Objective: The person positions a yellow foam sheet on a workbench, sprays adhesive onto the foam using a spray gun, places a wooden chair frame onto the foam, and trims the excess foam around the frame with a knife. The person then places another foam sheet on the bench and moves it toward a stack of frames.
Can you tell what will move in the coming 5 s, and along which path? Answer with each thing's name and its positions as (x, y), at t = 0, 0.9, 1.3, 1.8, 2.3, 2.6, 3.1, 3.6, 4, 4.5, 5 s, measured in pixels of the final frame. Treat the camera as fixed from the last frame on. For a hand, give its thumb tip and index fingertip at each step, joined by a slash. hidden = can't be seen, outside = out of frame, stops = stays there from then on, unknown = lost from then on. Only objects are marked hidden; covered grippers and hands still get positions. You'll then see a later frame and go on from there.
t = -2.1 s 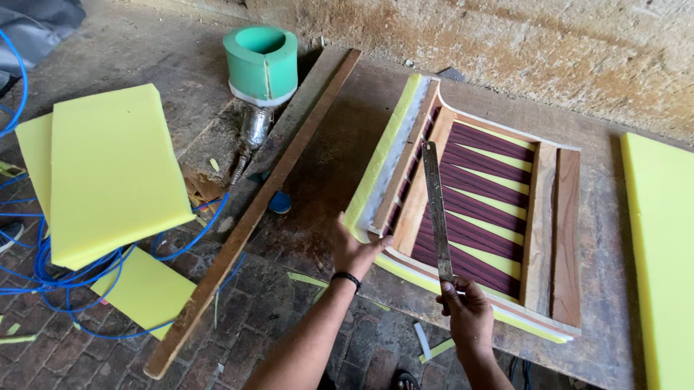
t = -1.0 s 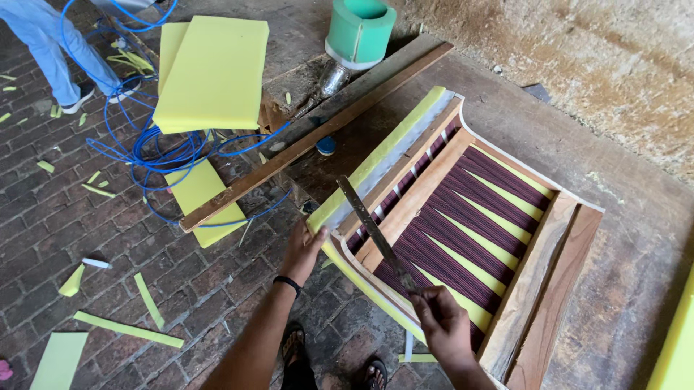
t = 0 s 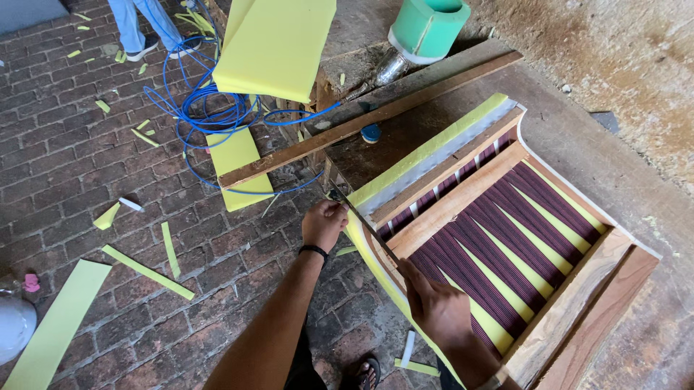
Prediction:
long flat metal knife blade: (369, 230) (348, 213) (354, 223) (370, 245) (391, 274) (395, 278) (418, 304) (392, 275) (388, 277) (391, 283) (400, 299)
long yellow foam strip: hidden (341, 221) (341, 221) (341, 228) (340, 235) (339, 240) (347, 236) (346, 239) (346, 248) (345, 255) (344, 259)
left hand: (345, 206)/(343, 208) (335, 210)/(335, 212) (328, 213)/(328, 216) (318, 220)/(319, 221) (310, 228)/(311, 230) (306, 229)/(310, 231) (358, 242)/(343, 234) (355, 239)/(351, 240) (351, 239)/(349, 244) (344, 242)/(339, 245) (341, 246)/(335, 248)
right hand: (405, 278)/(400, 259) (388, 265)/(380, 244) (395, 274)/(384, 251) (406, 285)/(395, 264) (424, 306)/(410, 285) (425, 308)/(411, 289) (453, 343)/(443, 318) (428, 311)/(409, 291) (430, 318)/(412, 296) (431, 324)/(417, 306) (438, 334)/(422, 317)

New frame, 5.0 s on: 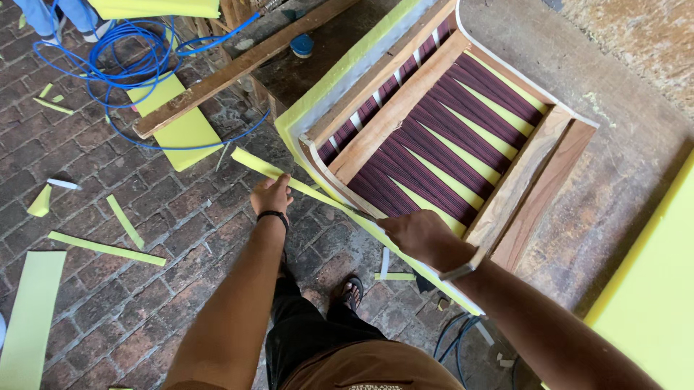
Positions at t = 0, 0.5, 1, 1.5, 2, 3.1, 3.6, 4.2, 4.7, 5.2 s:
long flat metal knife blade: (356, 210) (358, 219) (375, 231) (386, 241) (404, 252) (396, 245) (387, 238) (412, 253) (424, 265) (430, 267)
long yellow foam strip: (295, 184) (294, 189) (294, 190) (292, 191) (299, 178) (340, 234) (335, 228) (339, 229) (334, 230) (328, 236)
left hand: (289, 171)/(285, 175) (285, 175)/(280, 179) (282, 175)/(279, 177) (281, 175)/(275, 177) (293, 174)/(295, 179) (358, 227)/(345, 219) (349, 229)/(333, 221) (348, 231)/(329, 217) (343, 235)/(321, 223) (322, 236)/(318, 233)
right hand: (396, 234)/(380, 222) (403, 243)/(386, 232) (415, 255)/(401, 246) (421, 262)/(408, 254) (451, 284)/(432, 263) (441, 277)/(421, 252) (435, 273)/(417, 250) (462, 290)/(440, 261) (468, 295)/(447, 275) (470, 294)/(452, 275)

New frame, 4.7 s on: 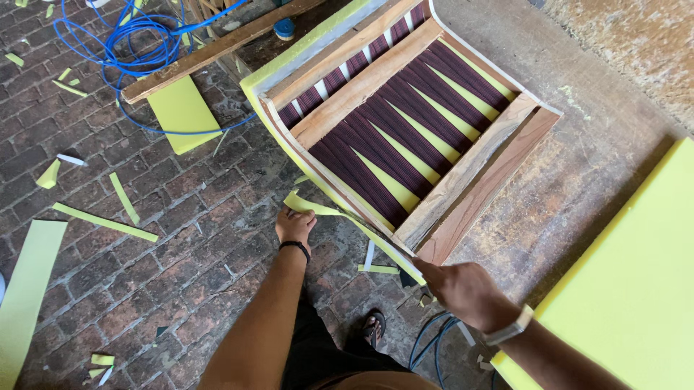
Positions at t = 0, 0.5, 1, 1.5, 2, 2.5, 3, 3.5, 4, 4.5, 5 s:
long flat metal knife blade: (385, 238) (391, 242) (386, 237) (392, 244) (393, 245) (390, 245) (389, 248) (388, 248) (404, 263) (411, 274) (407, 275)
long yellow foam strip: (306, 205) (300, 212) (327, 230) (356, 250) stops
thin yellow foam strip: hidden hidden hidden hidden hidden hidden hidden (377, 247) (373, 246) (366, 241) (356, 241)
left hand: (313, 209)/(295, 198) (292, 208)/(291, 207) (343, 225)/(343, 217) (342, 199)/(328, 193) (360, 198)/(325, 186) (360, 198)/(324, 187) (352, 201)/(328, 192) (356, 215)/(357, 214) (355, 217)/(348, 219) (344, 218)/(340, 219) (336, 222)/(330, 223)
right hand: (424, 269)/(406, 250) (428, 270)/(412, 250) (421, 272)/(413, 253) (430, 282)/(418, 257) (435, 279)/(414, 257) (440, 291)/(418, 261) (441, 291)/(421, 267) (431, 286)/(413, 263) (443, 299)/(428, 278) (458, 314)/(435, 289) (457, 317)/(441, 292)

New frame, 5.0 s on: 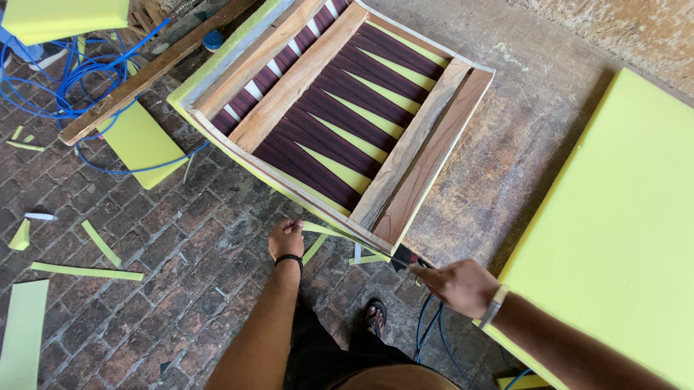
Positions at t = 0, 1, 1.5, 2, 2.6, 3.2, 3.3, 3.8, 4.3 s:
wooden chair frame with purple webbing and yellow foam padding: (336, 108) (334, 109) (345, 125) (367, 124) (377, 140) (385, 143) (384, 141) (376, 140) (383, 130)
long flat metal knife blade: (380, 252) (420, 189) (375, 109) (392, 136) (421, 170) (573, 243) (583, 233) stops
left hand: (301, 216)/(297, 218) (340, 226)/(332, 233) (311, 230)/(303, 235) (379, 233)/(369, 198) (293, 206)/(323, 200) (382, 255)/(375, 222) (382, 275)/(373, 229) (367, 273)/(377, 231) (388, 244)/(394, 216)
right hand: (434, 281)/(414, 262) (450, 252)/(449, 249) (411, 163)/(415, 160) (426, 200)/(425, 199) (420, 238)/(417, 238) (520, 256)/(556, 258) (511, 231)/(564, 226) (507, 168)/(540, 151) (523, 141)/(556, 128)

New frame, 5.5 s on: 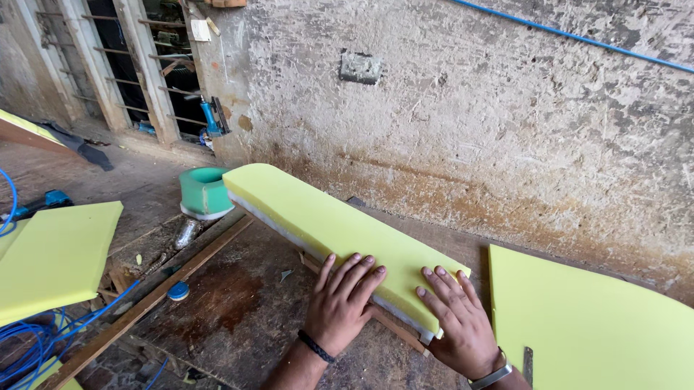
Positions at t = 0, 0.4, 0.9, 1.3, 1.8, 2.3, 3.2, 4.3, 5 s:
wooden chair frame with purple webbing and yellow foam padding: (336, 255) (324, 302) (326, 323) (332, 333) stops
left hand: (374, 312)/(379, 270) (336, 360)/(362, 327) (327, 378)/(325, 341) (335, 314)/(329, 289) (355, 273)/(349, 258) (362, 267)/(354, 260) (325, 257)/(315, 254) (381, 294)/(376, 271) (374, 324)/(376, 303)
right hand: (418, 332)/(419, 288) outside/(396, 382) (355, 362)/(371, 332) unknown

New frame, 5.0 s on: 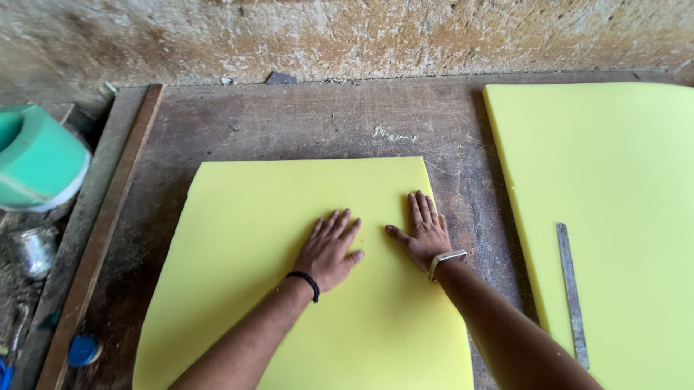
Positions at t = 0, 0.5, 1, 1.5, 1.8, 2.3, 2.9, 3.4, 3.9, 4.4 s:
wooden chair frame with purple webbing and yellow foam padding: (307, 276) (307, 276) (307, 276) (307, 276) (327, 271) (330, 267) (330, 263) (333, 266) (341, 274) (341, 274)
left hand: (363, 251)/(355, 217) (312, 277)/(301, 239) (251, 301)/(232, 261) (244, 297)/(224, 260) (192, 327)/(163, 308) (170, 325)/(176, 318) (170, 340)/(177, 328) (189, 338)/(144, 318) (281, 268)/(264, 227) (317, 202)/(313, 174)
right hand: (388, 226)/(415, 192) (386, 224)/(413, 197) (438, 315)/(494, 310) (437, 306)/(491, 300) (454, 317)/(486, 314) (460, 310)/(475, 305) (467, 337)/(475, 323) (465, 335)/(495, 329) (330, 265)/(357, 226) (331, 209)/(356, 181)

